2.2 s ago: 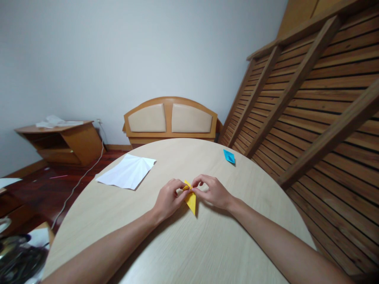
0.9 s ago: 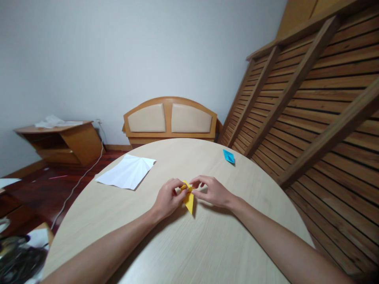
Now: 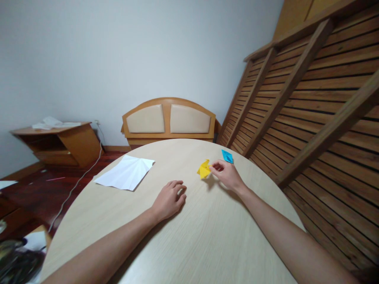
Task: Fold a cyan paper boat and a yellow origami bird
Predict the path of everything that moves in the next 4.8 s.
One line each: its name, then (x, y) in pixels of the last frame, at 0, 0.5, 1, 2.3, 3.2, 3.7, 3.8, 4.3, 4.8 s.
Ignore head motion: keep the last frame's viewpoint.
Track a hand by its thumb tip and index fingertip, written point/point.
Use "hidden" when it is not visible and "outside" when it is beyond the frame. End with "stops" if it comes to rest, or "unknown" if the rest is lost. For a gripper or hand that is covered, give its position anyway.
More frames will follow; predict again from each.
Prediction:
yellow origami bird: (204, 170) (228, 164) (235, 165) stops
creased white paper sheet: (126, 173) (126, 173) (126, 173) (126, 173) (126, 173) (123, 171) (124, 172) (167, 183) (186, 206)
left hand: (184, 195)/(187, 190) (185, 195)/(187, 189) (185, 195)/(188, 189) (184, 195)/(187, 189) (182, 192)/(184, 188) (155, 174)/(149, 166) (158, 176)/(153, 169) (190, 210)/(197, 199) (185, 199)/(185, 182)
right hand: (209, 167)/(210, 169) (233, 160)/(235, 163) (240, 162)/(242, 164) (234, 158)/(238, 157) (193, 200)/(188, 185) (193, 200)/(188, 185) unknown

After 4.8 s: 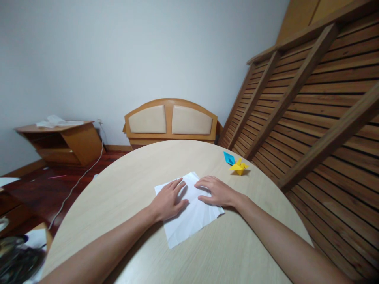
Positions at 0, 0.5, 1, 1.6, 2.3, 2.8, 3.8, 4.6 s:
creased white paper sheet: (188, 208) (191, 212) (190, 209) (186, 201) (183, 194) (182, 195) (182, 193) (178, 189)
left hand: (187, 201)/(187, 184) (191, 210)/(190, 187) (188, 207)/(188, 186) (186, 200)/(188, 187) (190, 205)/(191, 187) (189, 205)/(190, 188) (189, 206)/(190, 188) (185, 198)/(184, 182)
right hand: (199, 199)/(194, 188) (197, 208)/(190, 186) (202, 202)/(195, 183) (200, 205)/(194, 185) (199, 205)/(194, 183) (204, 207)/(196, 184) (202, 196)/(199, 188) (193, 192)/(190, 181)

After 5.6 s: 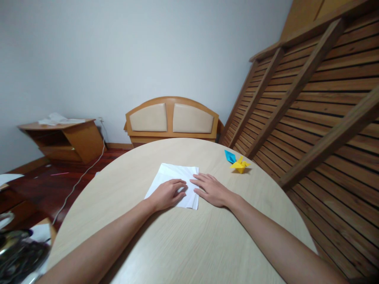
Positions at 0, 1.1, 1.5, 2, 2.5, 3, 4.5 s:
creased white paper sheet: (176, 181) (176, 181) (176, 181) (178, 177) (181, 176) (181, 177) (186, 179)
left hand: (185, 194)/(189, 188) (187, 201)/(190, 193) (187, 206)/(191, 198) (181, 189)/(180, 192) (180, 186)/(180, 177) (180, 189)/(183, 188) (181, 189)/(184, 180)
right hand: (194, 190)/(189, 181) (194, 189)/(188, 185) (200, 192)/(190, 186) (197, 188)/(197, 189) (197, 187)/(197, 186) (197, 188)/(191, 184) (193, 204)/(184, 192)

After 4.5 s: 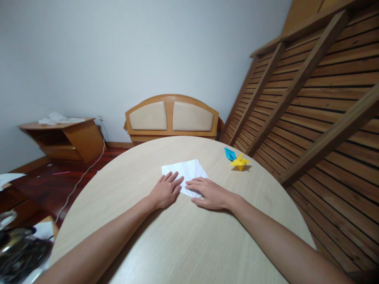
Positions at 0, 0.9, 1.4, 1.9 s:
right hand: (193, 201)/(184, 189) (201, 202)/(189, 181) (217, 191)/(200, 181) (209, 188)/(203, 188)

